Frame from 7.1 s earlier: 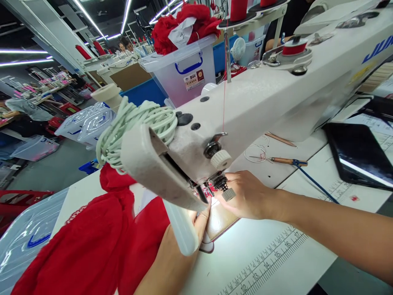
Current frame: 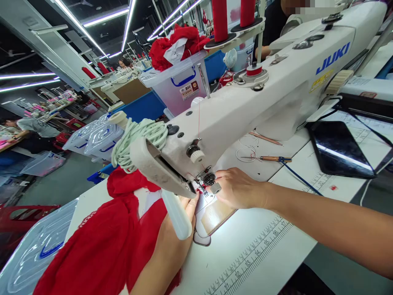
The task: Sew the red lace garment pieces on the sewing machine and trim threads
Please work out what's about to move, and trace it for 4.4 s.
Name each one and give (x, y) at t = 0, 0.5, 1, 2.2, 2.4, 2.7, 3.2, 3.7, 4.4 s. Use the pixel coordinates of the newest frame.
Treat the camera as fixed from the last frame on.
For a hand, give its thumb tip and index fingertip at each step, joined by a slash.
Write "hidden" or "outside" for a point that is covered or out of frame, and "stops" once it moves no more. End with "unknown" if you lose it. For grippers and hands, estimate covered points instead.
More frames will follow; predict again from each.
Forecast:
red lace garment piece: (199, 188) (149, 177) outside outside outside outside outside outside outside
left hand: (190, 209)/(200, 194) (173, 183)/(177, 188) (122, 280)/(131, 266) (187, 253)/(187, 257) (185, 258)/(190, 258) (193, 255)/(197, 264) (194, 255)/(200, 267) (194, 249)/(198, 253) (193, 256)/(206, 255)
right hand: (219, 190)/(223, 195) (215, 186)/(213, 188) (218, 205)/(225, 215) (221, 234)/(223, 229) (225, 234)/(228, 234) (218, 238)/(224, 241) (206, 242)/(217, 243) (208, 257)/(209, 232) (231, 238)/(225, 238)

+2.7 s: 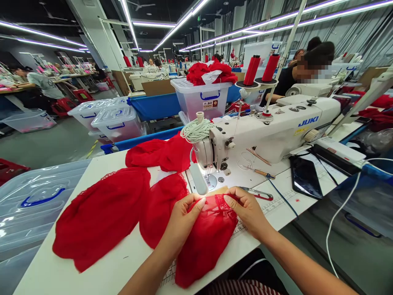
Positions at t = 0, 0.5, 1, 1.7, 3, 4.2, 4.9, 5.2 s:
red lace garment piece: (206, 235) (211, 238) (212, 237) (221, 226) (218, 220) stops
left hand: (209, 199)/(206, 210) (210, 200)/(208, 211) (208, 199)/(207, 205) (209, 200)/(211, 209) (212, 199)/(220, 199) (213, 200)/(215, 205) (212, 199)/(213, 204) (212, 200)/(211, 208)
right hand: (224, 196)/(225, 203) (215, 198)/(219, 204) (213, 209)/(214, 199) (231, 199)/(227, 198) (226, 197)/(220, 197) (220, 199)/(214, 200) (222, 196)/(216, 198) (223, 198)/(215, 202)

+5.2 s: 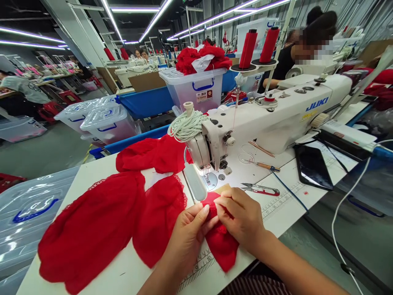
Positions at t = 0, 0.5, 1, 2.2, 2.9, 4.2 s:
red lace garment piece: (221, 234) (222, 227) (222, 228) (220, 231) (220, 217) (210, 202)
red-handled thread snips: (262, 189) (259, 189) (242, 206) (219, 204) (237, 223) (236, 203)
left hand: (213, 205)/(212, 215) (214, 208)/(211, 210) (213, 205)/(218, 205) (212, 206)/(214, 205) (210, 208)/(211, 211) (197, 206)/(196, 201)
right hand: (225, 202)/(216, 207) (261, 190)/(259, 186) (246, 210)/(235, 202) (228, 204)/(223, 200) (219, 222)/(220, 221) (217, 202)/(225, 210)

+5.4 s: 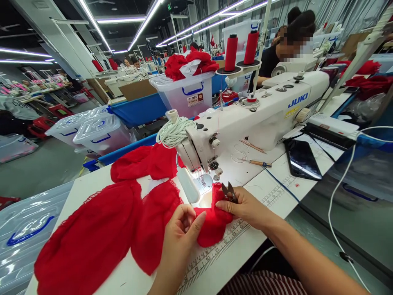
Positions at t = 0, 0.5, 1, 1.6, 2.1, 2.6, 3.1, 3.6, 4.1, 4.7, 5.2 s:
red lace garment piece: (212, 220) (217, 236) (213, 230) (213, 230) (196, 251) (135, 164) (165, 157) (161, 158) (155, 157) (138, 159) (158, 169)
red-handled thread snips: (230, 194) (222, 192) (223, 189) (223, 190) (225, 206) (225, 202) (223, 198) (223, 196) (223, 195) (224, 192) (224, 191)
left hand: (202, 210)/(194, 224) (204, 207)/(204, 203) (201, 199)/(196, 210) (194, 195)/(199, 206) (182, 253)/(178, 274) (123, 127)/(132, 131) (155, 137)/(156, 137) (141, 175)/(142, 173) (135, 140)/(133, 137) (93, 128)/(100, 139) (153, 151)/(159, 156)
right hand: (218, 204)/(228, 211) (209, 198)/(217, 207) (212, 196)/(219, 203) (212, 197)/(219, 202) (209, 211)/(219, 220) (212, 197)/(222, 208) (212, 194)/(222, 204) (216, 197)/(219, 192) (219, 196)/(219, 194) (221, 194)/(219, 194) (220, 193)/(219, 192)

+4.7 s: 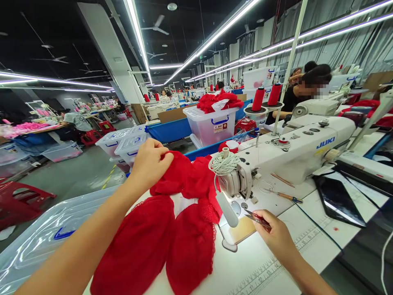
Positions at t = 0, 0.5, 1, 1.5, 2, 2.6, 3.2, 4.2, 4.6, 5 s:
red lace garment piece: (193, 178) (200, 188) (203, 186) (202, 180) (199, 177) stops
red lace garment piece: (191, 247) (191, 247) (191, 247) (191, 247) (191, 247) (196, 234) outside (237, 279) (247, 286) (261, 287)
red-handled thread snips: (259, 220) (259, 218) (257, 217) (256, 217) (252, 216) (271, 229) stops
white paper strip: (185, 203) (185, 203) (185, 203) (185, 203) (185, 203) (185, 203) (228, 244) outside (275, 208) (275, 208)
left hand: (172, 153)/(173, 160) (201, 172)/(202, 176) (207, 179)/(206, 183) (200, 164)/(202, 167) (180, 171)/(183, 167) (210, 261)/(211, 264) (223, 258)/(234, 256) (237, 272)/(237, 279) (223, 232)/(218, 237) (236, 251)/(238, 255)
right hand: (256, 221)/(253, 221) (255, 220)/(253, 219) (255, 218)/(253, 218) (253, 219)/(251, 218) (253, 220)/(249, 212) (249, 265)/(239, 259) (233, 262)/(227, 228) outside/(253, 292) (289, 199)/(290, 189) (243, 255)/(237, 253)

